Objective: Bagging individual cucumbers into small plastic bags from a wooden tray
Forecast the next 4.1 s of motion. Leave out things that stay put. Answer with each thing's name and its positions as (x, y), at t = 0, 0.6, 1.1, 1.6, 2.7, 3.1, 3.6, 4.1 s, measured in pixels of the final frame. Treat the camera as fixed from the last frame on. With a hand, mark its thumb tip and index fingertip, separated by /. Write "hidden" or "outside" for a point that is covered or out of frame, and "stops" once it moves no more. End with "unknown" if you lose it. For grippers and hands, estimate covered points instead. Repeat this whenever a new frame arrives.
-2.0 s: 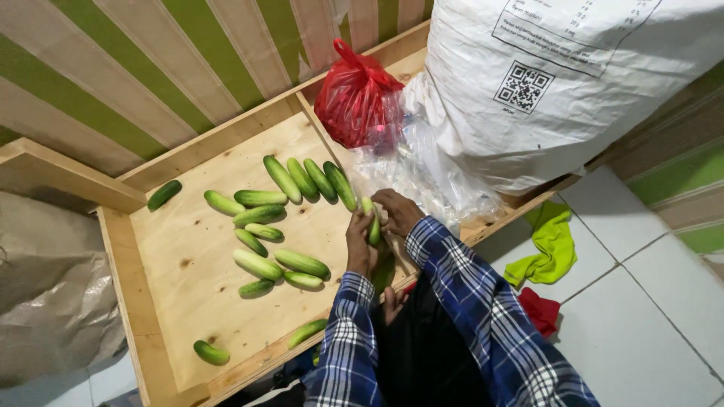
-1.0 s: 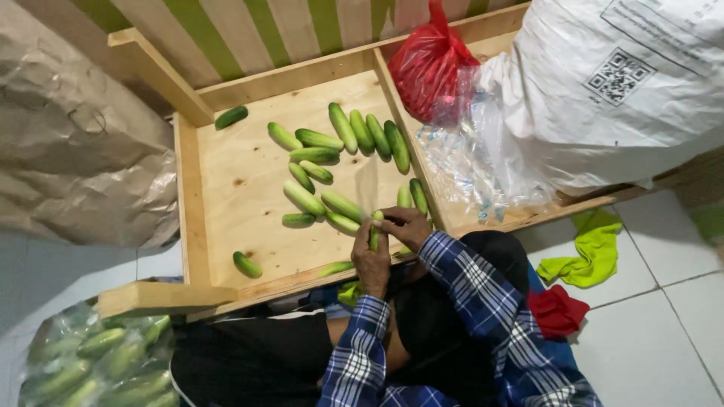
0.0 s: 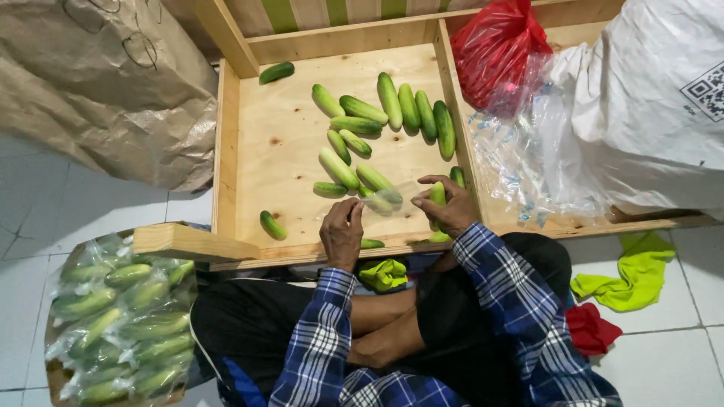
light green cucumber: (437, 203) (427, 212) (424, 218) (406, 248) (385, 244) (375, 244) (362, 244) (359, 243)
small clear plastic bag: (390, 199) (370, 204) (365, 207) (351, 229) (373, 243) (373, 236) (357, 237) (367, 234)
left hand: (362, 201)/(359, 201) (392, 214)/(394, 215) (407, 225)/(375, 213) (366, 249)/(367, 241) (360, 233)/(362, 224) (364, 230)/(369, 222) (337, 232)/(338, 218) (361, 238)/(347, 223)
right hand: (416, 204)/(420, 180) (406, 217)/(407, 197) (401, 224)/(400, 207) (384, 251)/(383, 235) (384, 259)/(384, 230) (376, 248)/(375, 231) (376, 236)/(379, 240) (392, 221)/(387, 226)

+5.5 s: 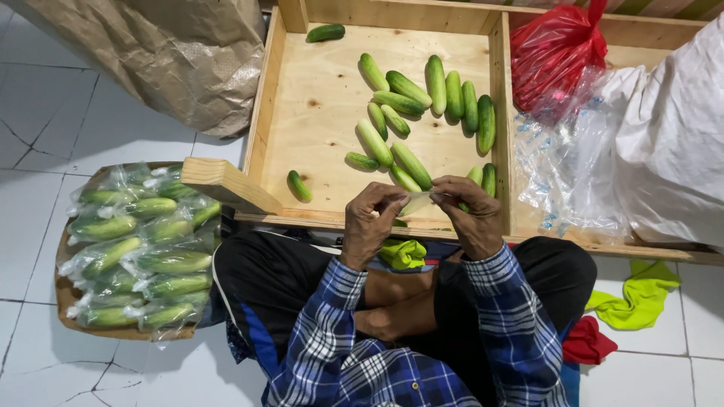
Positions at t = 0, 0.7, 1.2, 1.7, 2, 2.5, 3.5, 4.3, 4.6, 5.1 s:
light green cucumber: (412, 206) (405, 220) (400, 230) (408, 217) (405, 220) (411, 216) (393, 235) (404, 233) stops
small clear plastic bag: (416, 203) (416, 217) (408, 221) (413, 211) (413, 212) (420, 208) (402, 227) (409, 219) stops
left hand: (409, 197)/(406, 191) (424, 214)/(431, 205) (411, 213)/(411, 207) (424, 198)/(430, 189) (417, 200)/(415, 191) (419, 199)/(428, 190) (412, 216)/(403, 195) (405, 203)/(405, 208) (413, 209)/(411, 214) (418, 212)/(421, 215)
right hand: (429, 195)/(435, 186) (421, 216)/(429, 201) (427, 216)/(433, 206) (421, 205)/(429, 190) (425, 199)/(432, 190) (428, 199)/(433, 191) (416, 222)/(414, 193) (416, 218)/(413, 190) (412, 217)/(415, 199) (411, 215)/(413, 200)

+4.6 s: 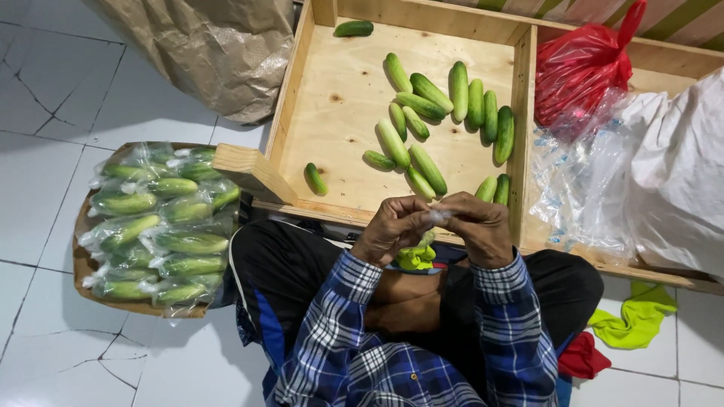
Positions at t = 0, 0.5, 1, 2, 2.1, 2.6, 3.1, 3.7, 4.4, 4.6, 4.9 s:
light green cucumber: (422, 239) (422, 237) (423, 236) (399, 213) (393, 212) (382, 211) (381, 211) (379, 198) (391, 174) (409, 206) (382, 203)
small clear plastic bag: (429, 226) (430, 227) (432, 222) (398, 221) (397, 220) (391, 218) (389, 219) (387, 205) (392, 175) (407, 207) (385, 204)
left hand: (433, 215)/(431, 219) (438, 218)/(441, 221) (430, 207)/(435, 208) (391, 212)/(413, 218) (390, 213)/(416, 212) (387, 219)/(406, 207) (389, 220)/(403, 209) (391, 198)/(400, 193) (396, 211)/(397, 206) (394, 213)/(397, 197) (387, 214)/(392, 206)
right hand: (432, 222)/(437, 205) (432, 220)/(436, 206) (431, 220)/(435, 194) (410, 237)/(400, 234) (412, 245)/(408, 238) (422, 242)/(424, 238) (423, 239)/(425, 236) (411, 231)/(413, 228) (404, 230)/(409, 224) (403, 221)/(406, 216) (395, 207)/(393, 200)

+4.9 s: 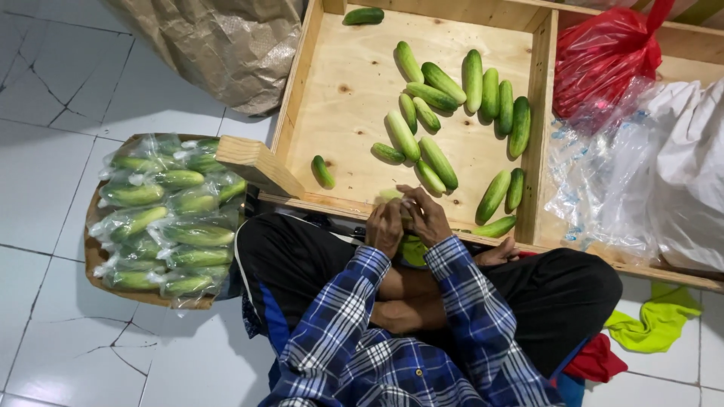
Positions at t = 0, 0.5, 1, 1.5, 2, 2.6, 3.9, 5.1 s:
light green cucumber: (389, 197) (399, 209) (397, 210) (401, 196) (408, 194) (399, 194) (395, 208) (390, 207)
left hand: (394, 208)/(399, 200) (389, 203)/(386, 196) (388, 205)/(386, 198) (384, 204)/(381, 199) (383, 209)/(378, 197) (384, 210)/(385, 205) (381, 206)/(383, 203) (369, 206)/(366, 206)
right hand: (402, 201)/(400, 194) (394, 194)/(398, 188) (389, 197)/(389, 191) (389, 211)/(387, 197) (391, 212)/(390, 201) (392, 211)/(391, 206) (391, 205)/(394, 193) (403, 188)/(394, 173)

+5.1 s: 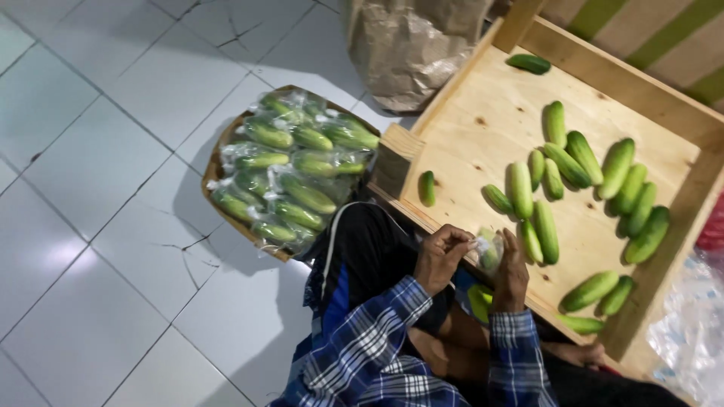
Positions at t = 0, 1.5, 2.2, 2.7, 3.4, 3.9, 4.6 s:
light green cucumber: (490, 251) (308, 148) stops
small clear plastic bag: (486, 248) (302, 146) (306, 151) stops
short green cucumber: (498, 199) (498, 199) (498, 199) (498, 199) (498, 199) (502, 202) (506, 226)
left hand: (477, 242)/(473, 240) (277, 143)/(272, 139) (293, 164)/(294, 156) (317, 186)/(322, 177) (455, 252)/(465, 248) (503, 222)/(507, 208) (481, 229)/(498, 208)
right hand: (517, 240)/(509, 221) (312, 185)/(312, 154) (307, 175)/(309, 174) (327, 199)/(332, 189) (449, 259)/(452, 250) (497, 223)/(506, 209) (498, 224)/(499, 211)

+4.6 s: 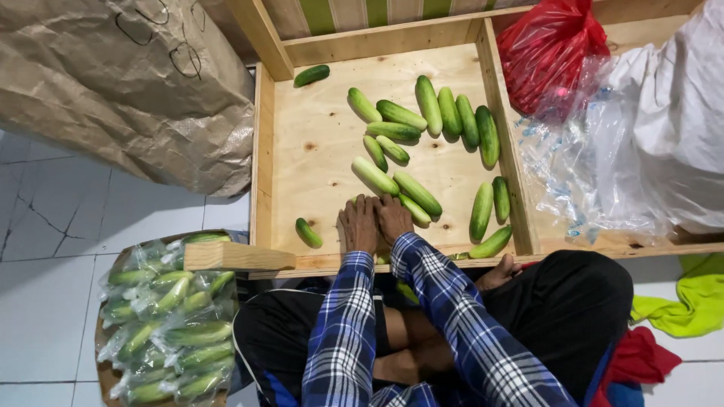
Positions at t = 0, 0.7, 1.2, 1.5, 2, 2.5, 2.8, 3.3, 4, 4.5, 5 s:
short green cucumber: (378, 211) (395, 228) (385, 228) (378, 224) (376, 262) (399, 286) (405, 303) (399, 285) (403, 303) (395, 283) (396, 286)
small lime green cloth: (407, 291) (407, 291) (400, 283) (399, 285) (418, 292) (409, 311) (421, 302) (400, 325) (418, 312) (402, 334) (402, 328)
left hand: (371, 223)/(369, 198) (397, 236)/(392, 223) (389, 234)/(379, 224) (382, 229)/(374, 221) (364, 260)/(365, 244) (385, 288)/(389, 260) (396, 300)/(401, 267) (382, 289)/(396, 276) (390, 294)/(406, 271) (376, 287)/(389, 268) (376, 293)/(393, 275)
right hand: (377, 211)/(372, 200) (404, 239)/(399, 218) (406, 294)/(405, 274) (412, 287)/(407, 277) (423, 297)/(428, 276) (418, 303)/(421, 281) (428, 299)/(433, 276) (407, 333)/(408, 310) (426, 310)/(433, 288) (407, 342)/(411, 318) (406, 335)/(413, 314)

